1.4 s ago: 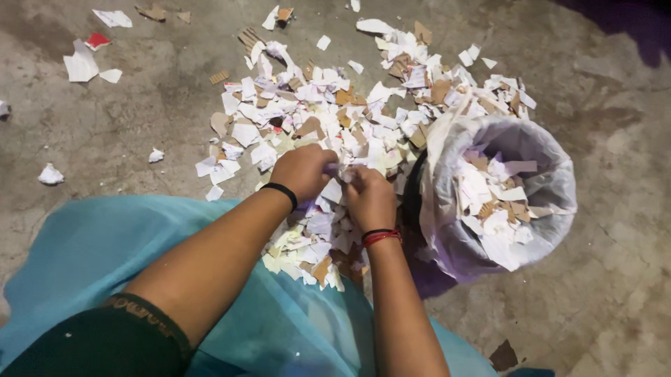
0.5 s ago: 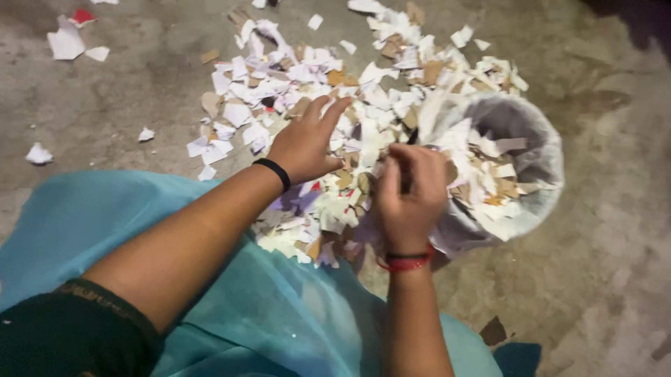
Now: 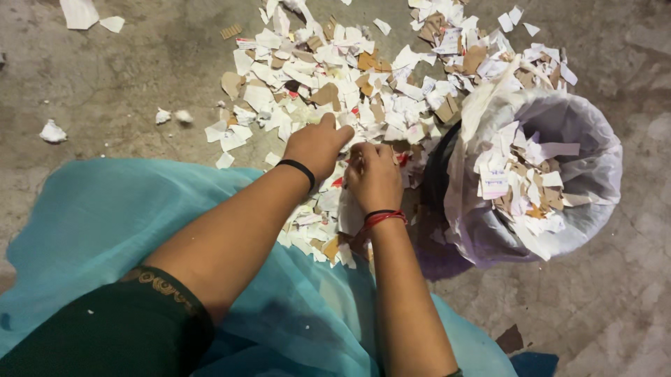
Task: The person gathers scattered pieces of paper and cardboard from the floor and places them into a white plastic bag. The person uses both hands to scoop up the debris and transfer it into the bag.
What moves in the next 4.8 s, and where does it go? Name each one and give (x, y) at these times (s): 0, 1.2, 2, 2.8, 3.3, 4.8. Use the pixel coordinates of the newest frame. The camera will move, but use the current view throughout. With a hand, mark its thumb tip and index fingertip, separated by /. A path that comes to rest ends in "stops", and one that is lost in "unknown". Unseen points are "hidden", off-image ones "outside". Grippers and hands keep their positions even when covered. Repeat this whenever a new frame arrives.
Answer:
torn paper and cardboard scraps: (349, 150) (457, 152) (333, 151) (351, 137) (366, 150) (355, 174)
left hand: (335, 148)/(345, 137) (431, 146)/(432, 138) (309, 199)/(323, 116) (332, 147)/(347, 86) (338, 141)/(349, 128) (340, 167)/(351, 157)
right hand: (351, 169)/(357, 150) (481, 172)/(491, 156) (329, 232)/(369, 167) (361, 149)/(401, 108) (390, 168)/(380, 141) (358, 195)/(369, 174)

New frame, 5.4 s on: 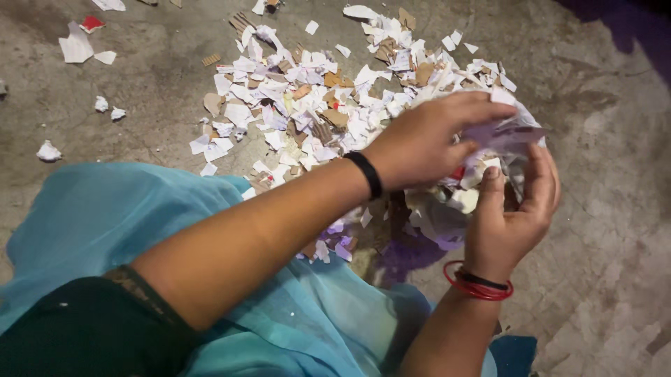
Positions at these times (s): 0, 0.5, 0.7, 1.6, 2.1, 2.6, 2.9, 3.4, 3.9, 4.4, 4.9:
torn paper and cardboard scraps: (488, 152) (316, 195) (313, 199) (321, 189) (329, 192) (328, 191) (357, 159) (316, 119) (297, 153) (316, 133) (338, 152)
left hand: (469, 147)/(503, 108) (301, 229)/(301, 162) (296, 208)/(302, 172) (302, 210)/(307, 152) (312, 181)/(314, 172) (316, 187)/(320, 176) (352, 149)/(339, 143) (402, 125)/(409, 99) (289, 135)/(260, 90) (299, 158)/(313, 104) (316, 158)/(326, 135)
right hand: (494, 169)/(527, 149) (310, 227)/(340, 183) (301, 253)/(324, 209) (318, 210)/(354, 179) (344, 199)/(356, 192) (334, 203)/(333, 184) (379, 186)/(375, 167) (496, 176)/(507, 169) (296, 217)/(311, 184) (313, 166)/(343, 121) (348, 174)/(355, 148)

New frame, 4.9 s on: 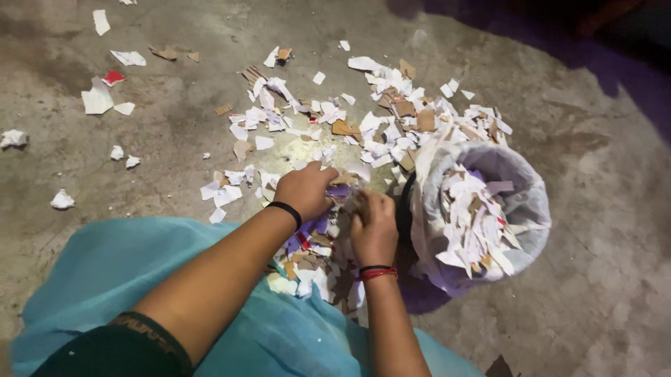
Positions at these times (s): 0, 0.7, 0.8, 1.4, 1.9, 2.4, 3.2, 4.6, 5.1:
torn paper and cardboard scraps: (346, 191) (488, 182) (331, 188) (335, 210) (404, 197) (325, 189) (341, 224) (333, 217) (429, 189)
left hand: (326, 198)/(335, 176) (401, 192)/(408, 176) (371, 207)/(378, 180) (317, 235)/(323, 225) (388, 201)/(397, 190) (357, 244)/(363, 195) (334, 226)/(341, 215) (318, 218)/(327, 209) (426, 201)/(425, 181)
right hand: (357, 214)/(363, 190) (500, 207)/(525, 192) (497, 214)/(532, 196) (323, 245)/(337, 211) (404, 220)/(411, 204) (501, 236)/(521, 226) (345, 236)/(351, 218) (332, 229)/(338, 206) (435, 214)/(454, 190)

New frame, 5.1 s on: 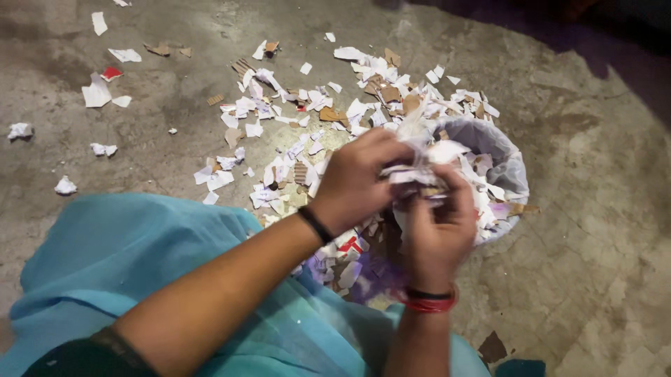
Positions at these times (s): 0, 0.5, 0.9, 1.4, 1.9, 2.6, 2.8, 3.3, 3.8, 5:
torn paper and cardboard scraps: (414, 173) (323, 176) (323, 176) (323, 176) (393, 209) (328, 216) (329, 214) (300, 197) (461, 153) (460, 177)
left hand: (407, 180)/(405, 160) (457, 220)/(475, 161) (434, 192)/(433, 161) (475, 161)/(468, 155) (369, 215)/(400, 181) (313, 224)/(317, 219) (305, 229)/(317, 215) (319, 202)/(317, 205) (439, 170)/(468, 130) (448, 179)/(464, 125)
right hand: (418, 194)/(434, 170) (488, 167)/(491, 154) (433, 173)/(437, 168) (482, 139)/(487, 143) (404, 226)/(413, 205) (329, 238)/(327, 231) (333, 230)/(333, 224) (462, 210)/(469, 202) (367, 230)/(369, 217) (480, 211)/(505, 200)

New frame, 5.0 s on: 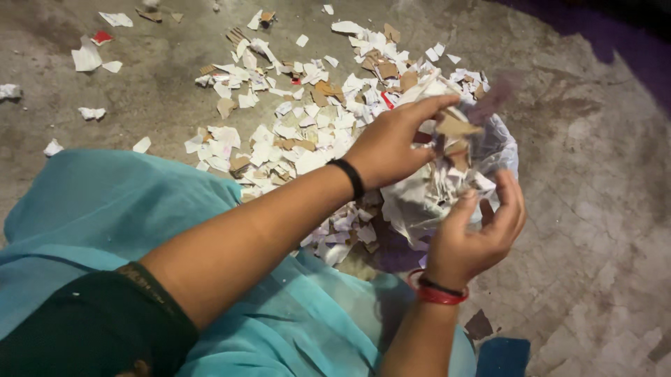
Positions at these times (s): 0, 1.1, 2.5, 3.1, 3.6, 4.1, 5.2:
torn paper and cardboard scraps: (453, 152) (345, 166) (321, 179) (424, 155) (319, 162) (318, 192) (322, 195)
left hand: (441, 154)/(460, 97) (345, 162)/(342, 155) (306, 183)/(313, 161) (427, 135)/(427, 112) (315, 172)/(314, 133) (311, 191)/(319, 183) (309, 219)/(329, 181)
right hand: (471, 186)/(497, 175) (357, 171)/(358, 161) (337, 194)/(337, 168) (450, 167)/(471, 145) (327, 187)/(344, 156) (318, 201)/(324, 185) (316, 219)/(337, 181)

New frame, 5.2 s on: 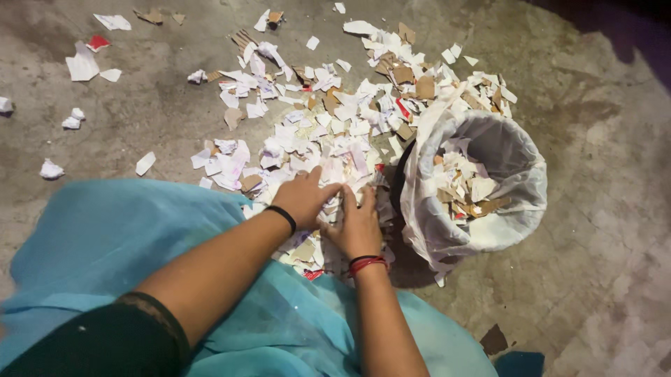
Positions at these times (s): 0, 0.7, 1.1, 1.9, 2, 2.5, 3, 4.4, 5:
torn paper and cardboard scraps: (331, 201) (472, 181) (329, 167) (338, 194) (346, 192) (497, 175) (335, 167) (335, 167) (330, 194)
left hand: (318, 227)/(339, 187) (429, 199)/(478, 164) (319, 239)/(326, 163) (327, 196)/(331, 186) (328, 187)/(339, 173) (469, 157)/(504, 120) (297, 187)/(283, 135) (353, 180)/(360, 143) (321, 199)/(325, 187)
right hand: (326, 228)/(347, 187) (487, 193)/(501, 175) (364, 218)/(381, 193) (346, 210)/(349, 188) (360, 205)/(362, 182) (474, 186)/(525, 166) (343, 195)/(353, 165) (384, 187)/(391, 172) (332, 208)/(335, 187)

